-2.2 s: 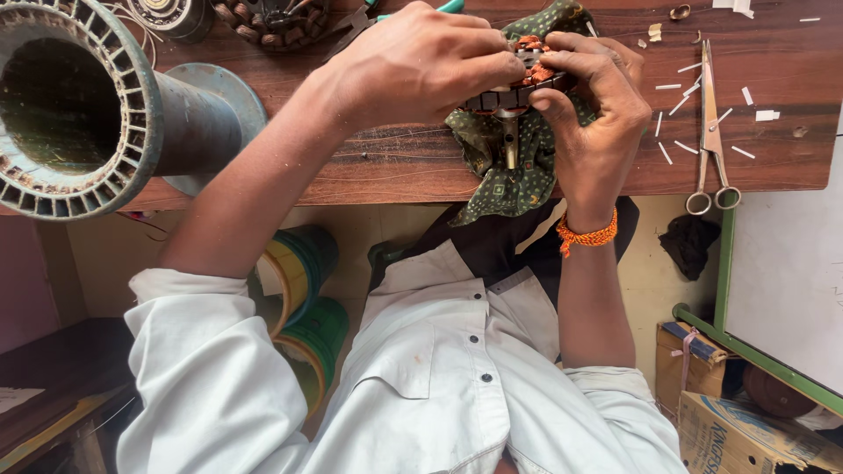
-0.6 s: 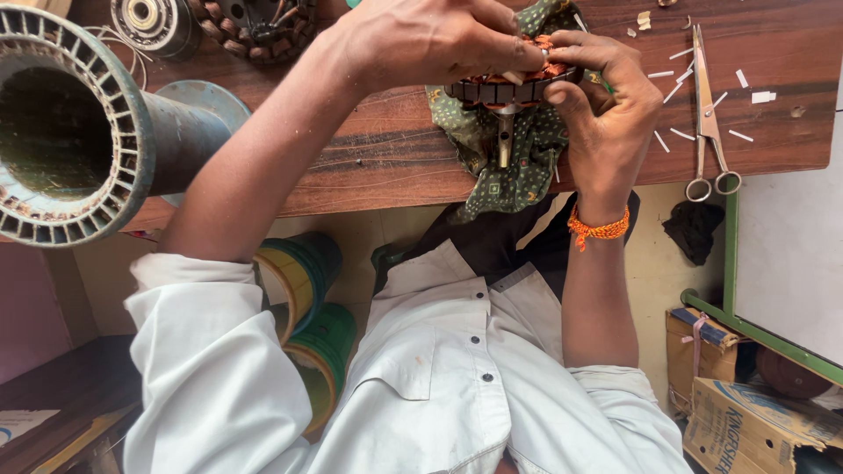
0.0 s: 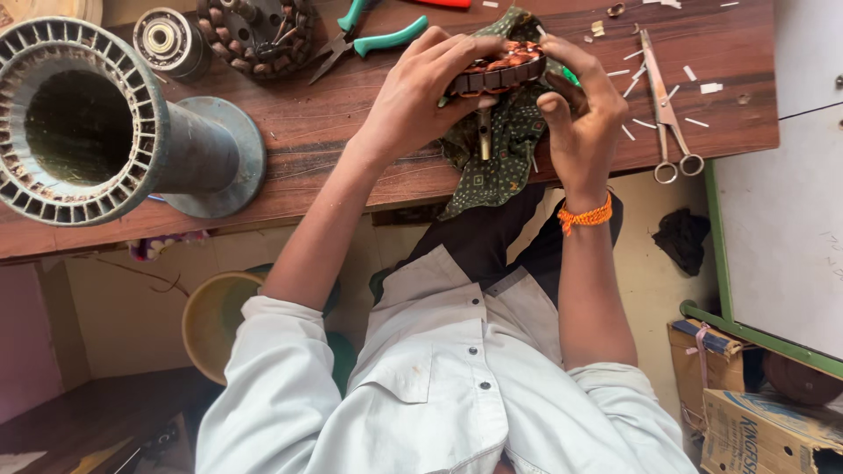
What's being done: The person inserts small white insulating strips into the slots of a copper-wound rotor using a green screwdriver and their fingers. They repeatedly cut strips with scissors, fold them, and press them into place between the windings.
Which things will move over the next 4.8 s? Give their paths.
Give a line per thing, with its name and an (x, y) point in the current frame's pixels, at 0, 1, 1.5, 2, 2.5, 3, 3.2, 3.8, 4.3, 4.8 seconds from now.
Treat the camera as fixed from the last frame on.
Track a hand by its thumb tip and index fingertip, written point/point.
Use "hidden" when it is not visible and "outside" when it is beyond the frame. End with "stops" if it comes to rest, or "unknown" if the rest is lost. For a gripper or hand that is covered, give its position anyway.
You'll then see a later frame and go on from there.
copper-wound rotor with shaft: (493, 75) (489, 71) (481, 59) stops
metal scissors: (663, 111) (663, 111) (663, 111) (663, 111) (663, 111) (663, 111) (663, 111) (663, 111) (663, 124) (643, 196)
small white insulating paper piece: hidden hidden hidden outside (573, 210) (540, 217) (526, 215) (515, 215) (519, 212) (521, 186)
left hand: (495, 110)/(505, 39) (481, 89)/(503, 46) (466, 88)/(435, 9) (469, 156)/(487, 141) (562, 219)/(563, 211) (538, 228)/(537, 211) (529, 223)/(529, 209) (527, 226)/(529, 218) (518, 214)/(526, 208) (512, 178)/(521, 171)
right hand: (536, 94)/(543, 38) (534, 100)/(503, 74) unknown

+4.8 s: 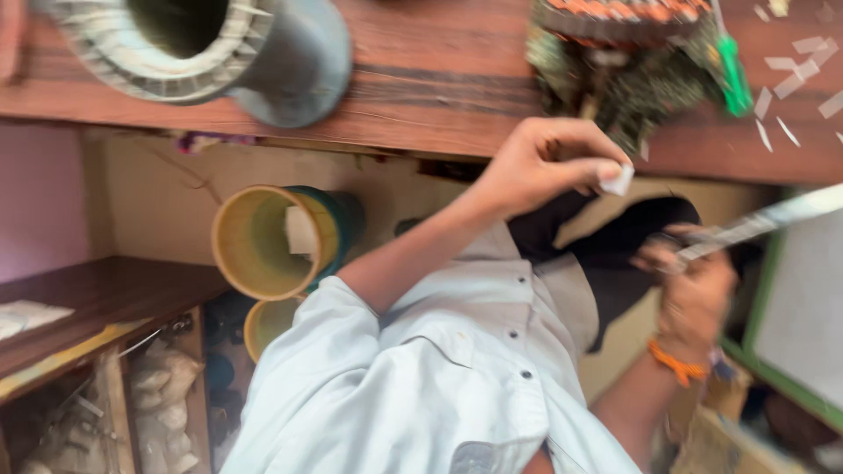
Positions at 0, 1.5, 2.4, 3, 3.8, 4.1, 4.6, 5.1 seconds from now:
metal scissors: (751, 226) (600, 230) (714, 247) (713, 256) (600, 230) (593, 231) (585, 224) (704, 217)
small white insulating paper piece: (618, 180) (607, 180) (614, 239) (614, 215) (614, 178) (605, 174) (594, 169) (609, 135)
left hand: (611, 169)/(622, 163) (616, 163)/(610, 164) (609, 245)/(650, 214) (596, 249)/(622, 248) (619, 168)/(618, 161) (608, 163)/(608, 157) (597, 157)/(598, 152) (608, 132)/(605, 129)
right hand: (656, 248)/(676, 232) (559, 304)/(558, 284) (613, 246)/(635, 232) (609, 232)/(640, 232) (551, 314)/(543, 252) (552, 307)/(547, 262) (548, 301)/(546, 273) (606, 275)/(601, 248)

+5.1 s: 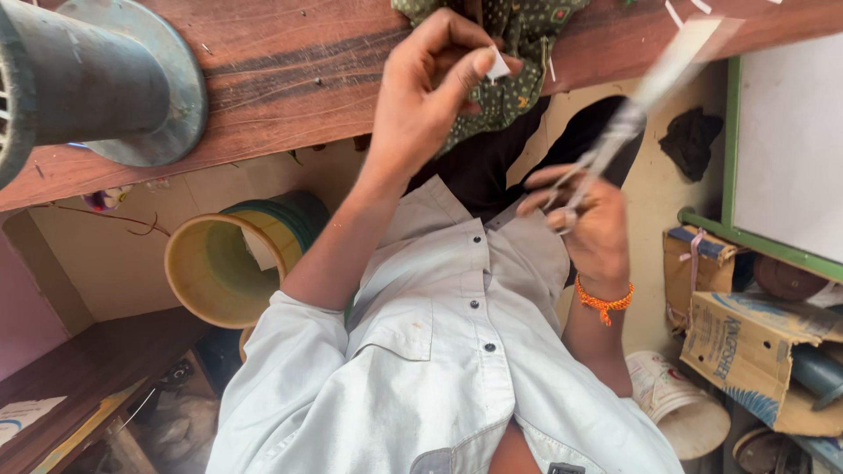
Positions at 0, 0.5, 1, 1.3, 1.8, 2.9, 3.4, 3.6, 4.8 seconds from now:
metal scissors: (622, 125) (686, 107) (696, 116) (553, 134) (523, 147) outside stops
small white insulating paper piece: (497, 65) (549, 125) (567, 114) (535, 86) (514, 92) (493, 117) (517, 118) (523, 119) (558, 96)
left hand: (492, 62)/(492, 58) (537, 133)/(544, 97) (540, 117)/(557, 92) (525, 83)/(525, 68) (502, 80)/(510, 78) (482, 110)/(485, 101) (505, 112)/(509, 105) (508, 115)/(515, 112) (533, 106)/(539, 81)
right hand: (544, 213)/(537, 183) (560, 140)/(593, 95) (564, 145)/(581, 119) (511, 233)/(502, 171) (512, 239)/(501, 204) (664, 79)/(664, 51) (521, 113)/(530, 108) (524, 120)/(539, 115) (565, 83)/(574, 68)

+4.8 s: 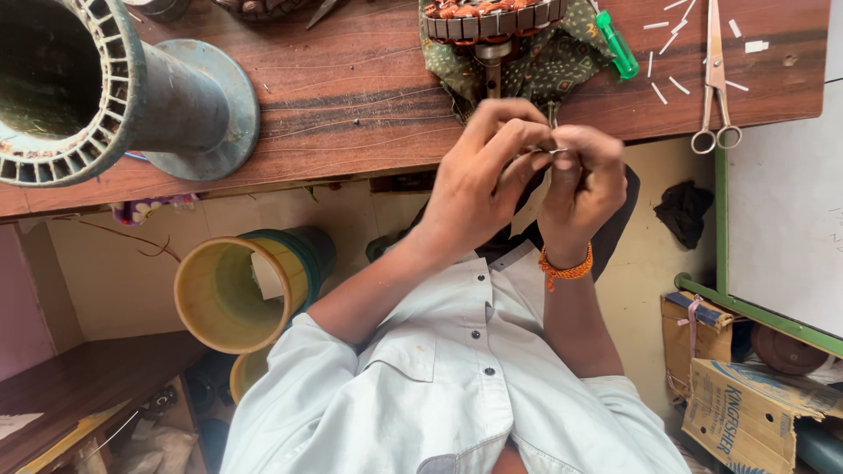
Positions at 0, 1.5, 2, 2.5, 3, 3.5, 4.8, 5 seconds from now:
copper-wound rotor with shaft: (493, 18) (493, 18) (493, 18) (493, 18) (504, 18) (513, 18) outside outside
small white insulating paper piece: (556, 150) (521, 157) (510, 168) (505, 197) (612, 156) (522, 73) (527, 43) (516, 36)
left hand: (534, 156)/(540, 136) (512, 158)/(513, 153) (510, 181)/(507, 161) (503, 198)/(504, 186) (512, 37)/outside (517, 36)/outside (523, 9)/outside (507, 5)/outside
right hand: (562, 141)/(570, 130) (523, 147)/(530, 149) (509, 169)/(523, 159) (522, 190)/(516, 189) (617, 162)/(614, 149) (533, 65)/(544, 72) (527, 33)/(544, 37) (517, 29)/(532, 29)

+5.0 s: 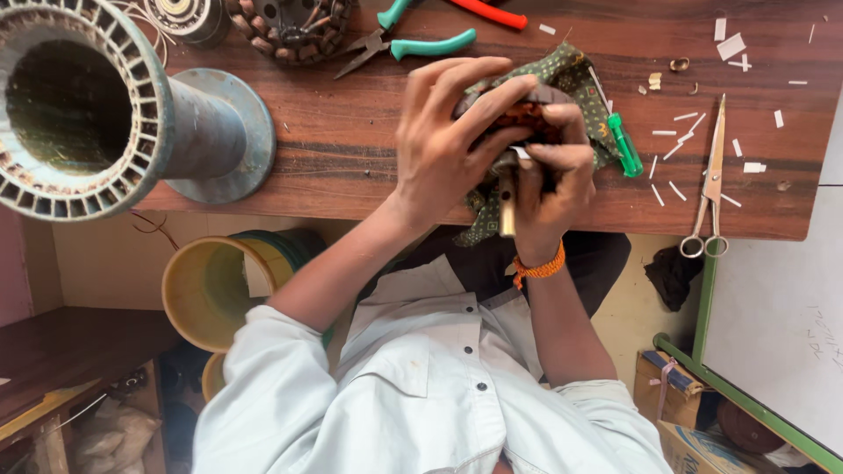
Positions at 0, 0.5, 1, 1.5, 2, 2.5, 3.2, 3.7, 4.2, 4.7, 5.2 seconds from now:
copper-wound rotor with shaft: (516, 113) (499, 119) (497, 141) (499, 143) (525, 163) (535, 166) (529, 165) (523, 177) (534, 166) (549, 165) (556, 163)
small white insulating paper piece: (520, 154) (495, 158) (481, 174) (493, 175) (561, 195) (555, 174) (548, 171) (545, 189) (544, 179) (553, 180) (562, 176)
left hand: (516, 126)/(525, 81) (485, 131)/(487, 113) (466, 167)/(463, 170) (494, 144)/(505, 88) (527, 169)/(538, 127) (536, 180)/(535, 135) (537, 182)/(536, 133) (534, 198)/(548, 143) (534, 181)/(546, 140) (550, 182)/(537, 152) (562, 175)/(544, 147)
right hand: (522, 150)/(536, 150) (499, 158)/(512, 156) (487, 167)/(503, 169) (495, 169)/(510, 172) (559, 193)/(578, 190) (556, 172)/(567, 178) (559, 174)/(566, 167) (551, 182)/(562, 183) (558, 180)/(560, 179) (569, 185)/(566, 188) (576, 181)/(571, 183)

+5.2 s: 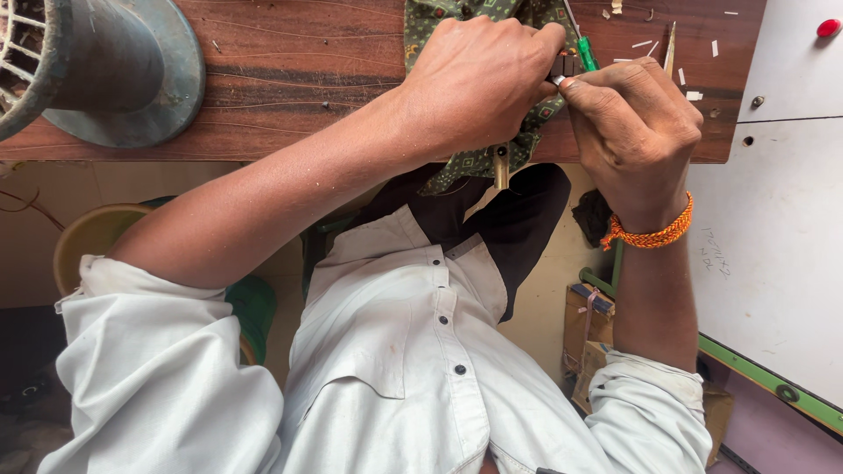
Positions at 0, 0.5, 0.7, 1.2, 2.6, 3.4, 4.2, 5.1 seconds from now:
copper-wound rotor with shaft: (545, 71) (537, 58) (532, 46) (532, 41) (529, 66) (529, 60) (517, 75) (527, 72)
small white insulating paper piece: (558, 80) hidden hidden hidden hidden (539, 75) (524, 100) (533, 88)
left hand: (545, 89)/(529, 58) (521, 73)/(527, 37) (512, 59)/(519, 28) (528, 61)/(530, 27) (508, 81)/(521, 55) (513, 65)/(559, 34) (515, 106)/(515, 38) (523, 92)/(513, 46)
right hand: (570, 86)/(571, 84) (564, 80)/(560, 59) (554, 72)/(549, 46) (568, 68)/(557, 53) (554, 95)/(552, 76) (534, 74)/(575, 54) (519, 112)/(547, 58) (531, 95)/(548, 57)

